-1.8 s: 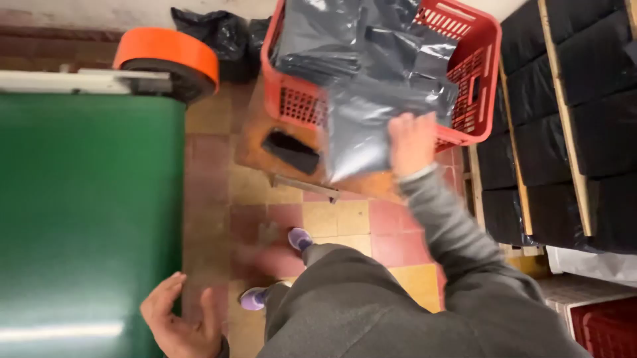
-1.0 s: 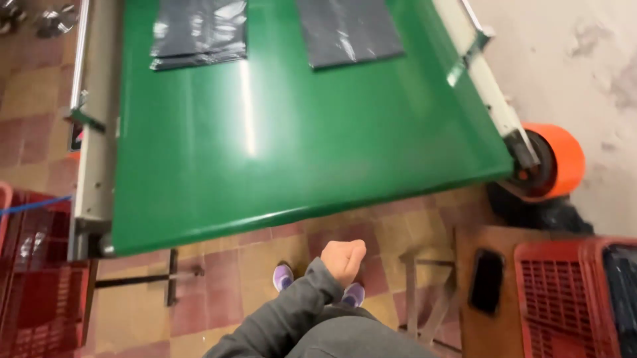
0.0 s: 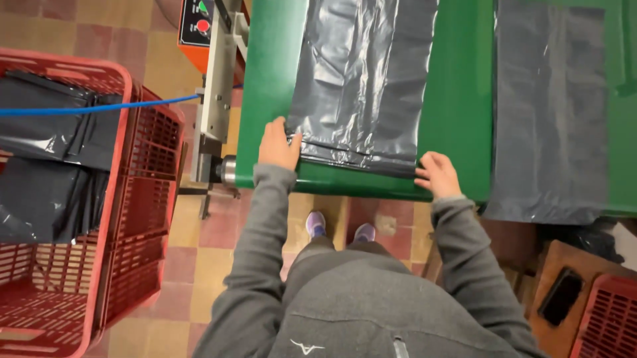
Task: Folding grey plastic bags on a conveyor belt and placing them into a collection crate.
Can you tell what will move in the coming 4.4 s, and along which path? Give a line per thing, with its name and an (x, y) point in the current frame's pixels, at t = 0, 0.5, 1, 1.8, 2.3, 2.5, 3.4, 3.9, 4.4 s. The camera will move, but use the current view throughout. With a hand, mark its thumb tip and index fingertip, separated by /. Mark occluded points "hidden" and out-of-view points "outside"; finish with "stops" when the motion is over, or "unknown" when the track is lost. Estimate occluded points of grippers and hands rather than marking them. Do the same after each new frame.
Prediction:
grey plastic bag: (363, 75) (362, 84) (370, 62) (427, 97) (431, 80) (435, 82) (418, 121) (417, 125) (416, 132)
left hand: (299, 137)/(286, 122) (296, 143)/(289, 146) (346, 178)/(331, 141) (352, 68)/(348, 68) (343, 66)/(335, 68) (372, 81)/(361, 65) (358, 126)/(350, 104) (391, 149)/(388, 117) (349, 186)/(349, 178)
right hand: (426, 158)/(426, 155) (415, 148)/(422, 149) (408, 143)/(422, 119) (461, 92)/(464, 88) (424, 73)/(430, 46) (417, 81)/(421, 64) (438, 160)/(433, 152) (380, 141)/(390, 110) (374, 188)/(373, 157)

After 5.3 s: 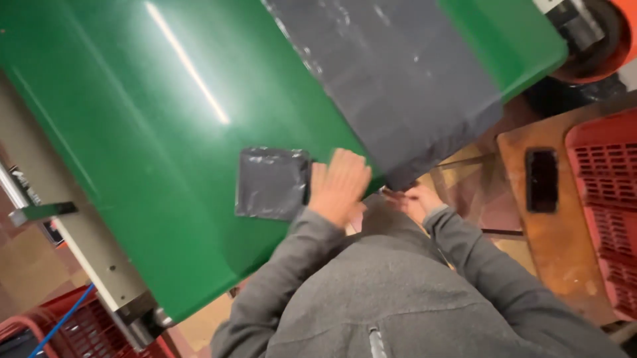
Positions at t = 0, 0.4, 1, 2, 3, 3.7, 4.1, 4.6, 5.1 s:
grey plastic bag: (388, 75) (389, 80) (354, 59) (367, 77) (405, 78) (345, 136) (306, 168) (335, 214) outside
left hand: (357, 197)/(354, 169) (416, 177)/(427, 162) (291, 28)/(275, 26) (274, 78)/(310, 70) (373, 53)/(371, 72) (304, 155)/(290, 156) (274, 177)/(252, 177) (348, 232)/(348, 218) (503, 274)/(511, 257)
right hand: (401, 195)/(387, 189) (474, 155)/(465, 143) outside (420, 55)/(412, 49) (432, 88)/(424, 84) (349, 150)/(345, 133) (308, 187)/(312, 162) (365, 234)/(365, 197) outside

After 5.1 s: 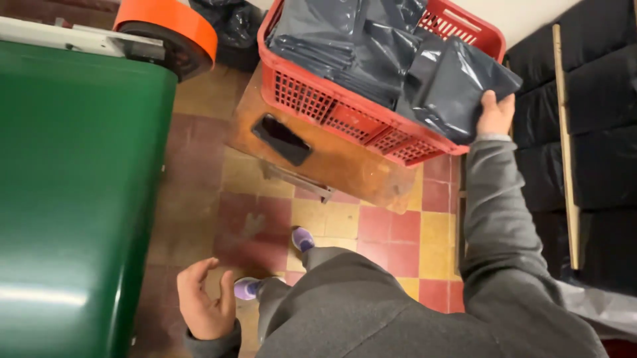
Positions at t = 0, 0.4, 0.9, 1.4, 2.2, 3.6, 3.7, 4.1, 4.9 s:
grey plastic bag: (466, 87) (429, 87) hidden hidden hidden hidden hidden hidden hidden
left hand: (228, 272)/(209, 260) (222, 275)/(206, 273) outside outside outside outside outside outside outside
right hand: (481, 92)/(490, 76) (455, 99)/(474, 98) (179, 301)/(154, 293) outside/(60, 345) outside/(44, 345) outside outside outside outside

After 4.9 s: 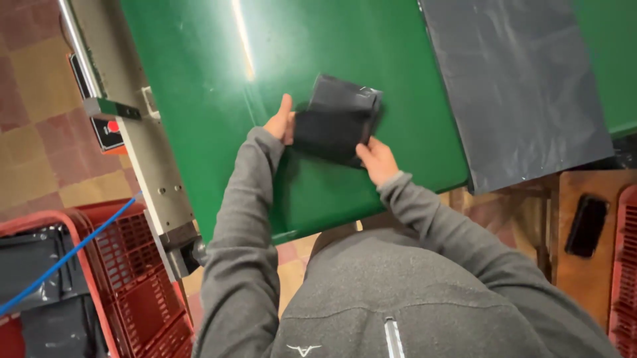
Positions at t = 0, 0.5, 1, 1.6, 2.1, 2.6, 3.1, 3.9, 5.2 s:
grey plastic bag: (518, 85) (518, 85) (485, 67) (455, 55) (458, 61) (466, 84) (474, 80) (489, 98) (351, 120)
left hand: (299, 104)/(314, 127) (344, 116)/(316, 100) (499, 178)/(512, 168) outside outside (394, 50)/(415, 52) (440, 116)/(441, 110) (496, 58)/(475, 58) (343, 99)/(327, 93)
right hand: (358, 148)/(355, 143) (404, 186)/(395, 189) (541, 184)/(559, 173) outside outside (555, 78)/(552, 68) (521, 112)/(518, 90) (522, 113)/(516, 108) (368, 120)/(384, 75)

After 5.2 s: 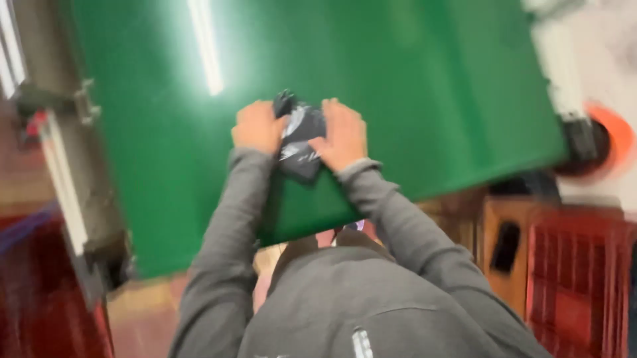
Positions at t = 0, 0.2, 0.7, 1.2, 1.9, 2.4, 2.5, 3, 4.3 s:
grey plastic bag: (301, 139) (347, 158) (597, 344) outside hidden hidden hidden hidden hidden
grey plastic bag: hidden hidden hidden hidden (237, 106) (212, 132) (218, 122) (268, 149) (267, 84)
left hand: (291, 119)/(275, 111) (336, 145)/(333, 130) (547, 287)/(572, 272) (504, 267)/(514, 259) (352, 225)/(334, 209) (305, 218)/(297, 191) (302, 215)/(298, 195) (247, 262)/(250, 250) (218, 67)/(235, 73)
right hand: (313, 140)/(329, 100) (350, 153)/(371, 103) outside outside (391, 215)/(385, 210) (315, 154)/(320, 162) (304, 164)/(318, 173) (370, 213)/(391, 226) (283, 39)/(280, 30)

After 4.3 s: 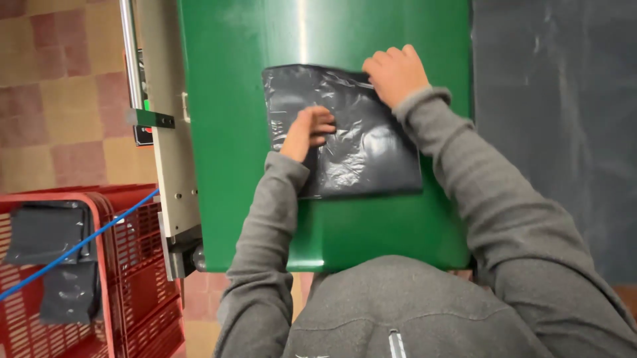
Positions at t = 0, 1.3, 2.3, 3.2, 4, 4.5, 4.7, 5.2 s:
grey plastic bag: (346, 134) (338, 176) (356, 187) stops
grey plastic bag: (559, 124) (559, 124) (552, 173) (500, 125) (507, 146) (517, 154) (517, 152) (536, 170)
left hand: (303, 109)/(319, 110) (297, 211)/(293, 202) (473, 272)/(504, 266) (460, 57)/(452, 56) (435, 94)/(475, 103) (481, 188)/(478, 159) (464, 192)/(468, 184) (543, 131)/(527, 161)
right hand: (374, 84)/(373, 75) (328, 225)/(327, 190) (495, 283)/(494, 271) (606, 59)/(628, 35) (616, 138)/(622, 130) (581, 193)/(583, 185) (547, 202)/(546, 181) (538, 218)/(529, 211)

